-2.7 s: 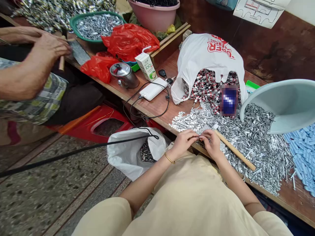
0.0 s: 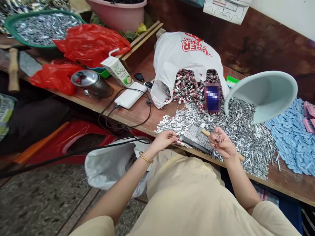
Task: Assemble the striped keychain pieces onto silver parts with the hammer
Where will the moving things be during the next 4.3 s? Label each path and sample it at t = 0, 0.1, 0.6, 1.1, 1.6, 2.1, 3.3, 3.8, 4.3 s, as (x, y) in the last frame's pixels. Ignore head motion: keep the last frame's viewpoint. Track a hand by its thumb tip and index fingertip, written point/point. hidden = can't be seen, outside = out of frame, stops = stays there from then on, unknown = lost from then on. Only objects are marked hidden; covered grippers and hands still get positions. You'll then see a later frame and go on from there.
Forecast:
wooden-handled hammer: (222, 144) (222, 144) (222, 144) (222, 144) (222, 144) (221, 146) (211, 151) (212, 152) (210, 150)
right hand: (216, 141)/(213, 135) (214, 141)/(213, 137) (179, 136)/(178, 140) (180, 137)/(179, 139) (181, 136)/(181, 139) (204, 136)/(205, 132) (198, 148)/(193, 140) stops

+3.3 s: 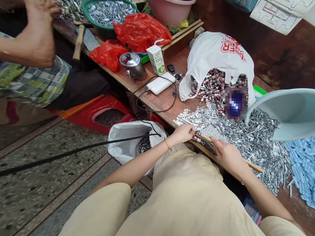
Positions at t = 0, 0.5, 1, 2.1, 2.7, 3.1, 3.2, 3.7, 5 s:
wooden-handled hammer: (227, 152) (228, 153) (226, 151) (233, 148) stops
striped keychain piece: (197, 138) (196, 137) (197, 137) (206, 136) (203, 137) (205, 138) (208, 138) (210, 140) (197, 139)
left hand: (192, 133)/(193, 135) (192, 133)/(193, 134) (192, 133)/(194, 134) (201, 134)/(206, 134) (202, 136)/(204, 136) (202, 136)/(206, 137) (203, 135)/(206, 137) (206, 140)/(210, 142) (199, 136)/(195, 136)
right hand: (214, 146)/(209, 138) (214, 146)/(210, 139) (212, 145)/(209, 138) (255, 137)/(253, 138) (208, 136)/(203, 137) (207, 138)/(205, 137) (207, 138)/(207, 135) (211, 141)/(209, 139) (241, 135)/(239, 136)

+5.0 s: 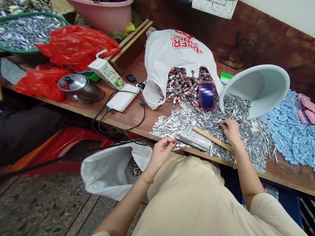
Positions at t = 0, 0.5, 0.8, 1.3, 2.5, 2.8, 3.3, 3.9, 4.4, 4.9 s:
wooden-handled hammer: (213, 139) (213, 139) (213, 139) (213, 139) (213, 139) (214, 140) (207, 150) (207, 151) (204, 151) (219, 148)
small silver part: (221, 125) (207, 132) hidden hidden hidden hidden hidden hidden hidden hidden
left hand: (177, 142)/(175, 143) (176, 138)/(173, 140) (175, 138)/(174, 139) (175, 139)/(174, 139) (174, 138)/(173, 140) (174, 139)/(174, 140) (173, 139)/(174, 141) (173, 139)/(175, 140) (171, 139)/(174, 143) (168, 139)/(175, 139)
right hand: (221, 125)/(220, 127) (205, 133)/(206, 131) (179, 136)/(179, 138) (178, 135)/(177, 138) (182, 135)/(183, 133) (209, 137)/(210, 137) (201, 146)/(192, 138) (202, 147)/(193, 138) (199, 147)/(191, 138) (215, 142)/(206, 135)

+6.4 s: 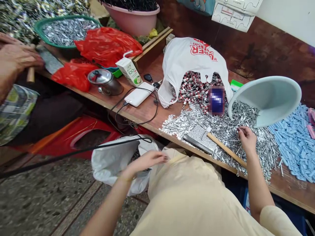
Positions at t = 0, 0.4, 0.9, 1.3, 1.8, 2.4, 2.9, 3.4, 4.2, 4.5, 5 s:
striped keychain piece: hidden hidden (180, 111) (186, 121) (196, 132) (196, 133) (196, 142) (198, 145) (185, 139) stops
small silver part: hidden hidden (230, 130) (227, 129) (199, 132) hidden hidden hidden hidden hidden hidden
left hand: (170, 153)/(170, 156) (186, 104)/(187, 99) (183, 112)/(182, 107) (190, 122)/(189, 118) (196, 133)/(196, 131) (195, 131)/(195, 130) (194, 142)/(196, 143) (195, 143)/(194, 143) (187, 136)/(182, 138) stops
right hand: (238, 129)/(237, 129) (240, 132)/(236, 129) (231, 130)/(230, 131) (226, 128)/(226, 128) (203, 133)/(197, 134) (200, 135)/(199, 132) (200, 143)/(196, 140) (206, 139)/(202, 141) (235, 131)/(233, 131) (235, 129)/(230, 126) (189, 139)/(184, 138)

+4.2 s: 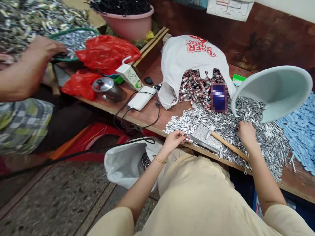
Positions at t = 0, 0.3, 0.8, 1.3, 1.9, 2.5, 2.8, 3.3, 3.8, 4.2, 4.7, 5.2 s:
wooden-handled hammer: (230, 146) (230, 146) (230, 146) (230, 146) (230, 146) (230, 146) (230, 146) (235, 147) (218, 150) (221, 151) (224, 151) (221, 152)
right hand: (239, 127)/(237, 127) (239, 126)/(233, 122) (192, 139)/(187, 138) (195, 135)/(191, 136) (191, 136)/(188, 137) (193, 135)/(189, 137) (189, 135)/(188, 136) (224, 142)/(225, 142) (210, 148)/(200, 138) (210, 148)/(200, 138) (213, 147)/(203, 137) (210, 148)/(201, 139)

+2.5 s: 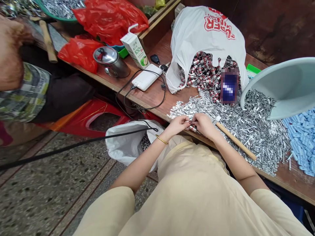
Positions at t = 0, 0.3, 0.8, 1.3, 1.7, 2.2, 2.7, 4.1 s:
wooden-handled hammer: (235, 140) (235, 140) (240, 139) (223, 139) (227, 140) (230, 141) (226, 142) (234, 137)
striped keychain piece: (192, 126) (192, 126) (192, 127) (193, 128) (193, 128) (194, 128) (193, 128) (202, 127)
left hand: (193, 125)/(190, 124) (192, 125)/(190, 124) (189, 124)/(189, 125) (189, 125)/(188, 126) (189, 125)/(189, 126) (188, 125)/(191, 126) (188, 125)/(191, 126) (200, 129)/(201, 128)
right hand: (197, 123)/(193, 124) (194, 122)/(192, 123) (228, 133)/(229, 134) (213, 137)/(205, 126) (214, 137)/(205, 126) (217, 136)/(208, 125) (213, 138)/(205, 127) (208, 125)/(204, 125)

